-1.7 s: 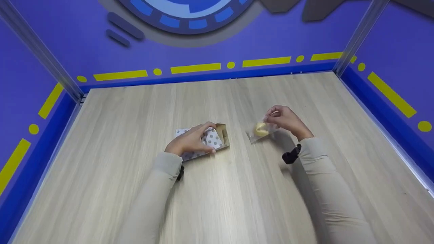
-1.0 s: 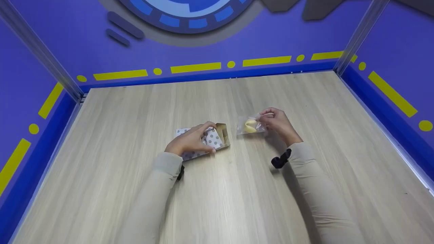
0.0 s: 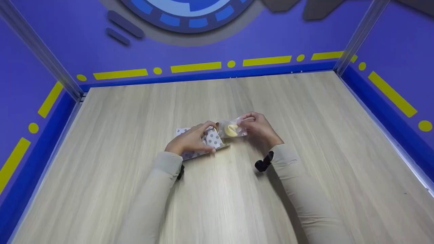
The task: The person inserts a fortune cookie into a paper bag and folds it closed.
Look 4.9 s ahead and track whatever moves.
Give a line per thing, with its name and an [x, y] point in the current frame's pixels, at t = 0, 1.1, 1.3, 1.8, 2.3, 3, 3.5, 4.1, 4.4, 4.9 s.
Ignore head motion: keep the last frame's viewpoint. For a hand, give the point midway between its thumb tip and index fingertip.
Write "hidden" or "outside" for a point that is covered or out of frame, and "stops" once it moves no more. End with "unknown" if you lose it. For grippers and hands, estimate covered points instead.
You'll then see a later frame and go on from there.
wrapped fortune cookie: [231, 129] [230, 133] [228, 134] [224, 134] [222, 132] [222, 132] [221, 133] [220, 133] [220, 133] hidden
right hand: [243, 125] [242, 129] [239, 129] [233, 129] [230, 129] [235, 128] [233, 130] [229, 132] [228, 133] [226, 135]

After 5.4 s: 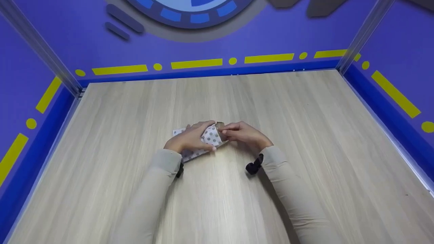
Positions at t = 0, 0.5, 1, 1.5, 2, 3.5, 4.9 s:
left hand: [218, 137] [217, 137] [215, 142] [207, 145] [208, 145] [213, 148] [211, 125]
right hand: [224, 135] [223, 136] [224, 130] [227, 130] [227, 129] [223, 137] [230, 128]

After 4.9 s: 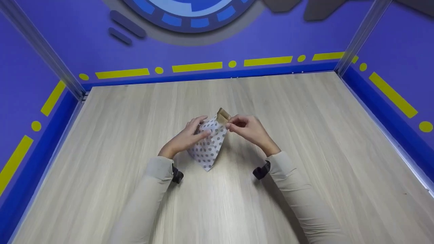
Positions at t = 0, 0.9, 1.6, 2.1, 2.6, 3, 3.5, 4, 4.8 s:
polka-dot paper bag: [210, 140] [222, 132] [224, 133] [224, 134] [225, 134] [224, 134] [224, 134] [225, 136] [226, 143]
left hand: [212, 126] [214, 124] [215, 126] [215, 125] [218, 126] [222, 127] [218, 124] [221, 127] [216, 131]
right hand: [230, 129] [236, 115] [239, 122] [235, 122] [235, 120] [234, 119] [235, 121] [237, 126] [239, 130]

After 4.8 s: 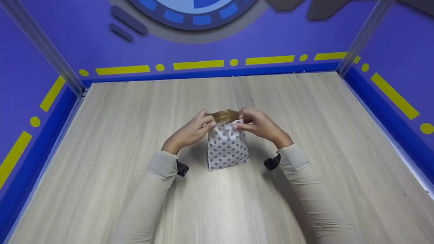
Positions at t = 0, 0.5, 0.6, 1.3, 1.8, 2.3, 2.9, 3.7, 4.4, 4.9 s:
polka-dot paper bag: [227, 142] [225, 147] [225, 146] [227, 141] [227, 144] [227, 146] [226, 151] stops
right hand: [240, 129] [240, 132] [240, 131] [237, 118] [234, 123] [238, 123] [240, 127] [241, 135] [240, 131] [237, 129]

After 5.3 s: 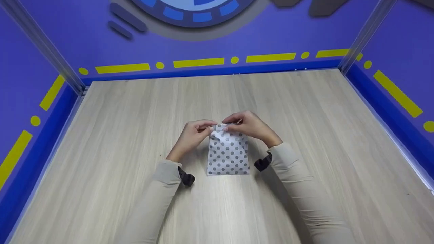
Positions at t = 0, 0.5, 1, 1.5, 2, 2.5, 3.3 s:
left hand: [218, 130] [221, 130] [222, 131] [219, 131] [215, 130] [212, 128] [208, 126]
right hand: [227, 129] [224, 132] [225, 131] [230, 131] [236, 129] [238, 128] [242, 122]

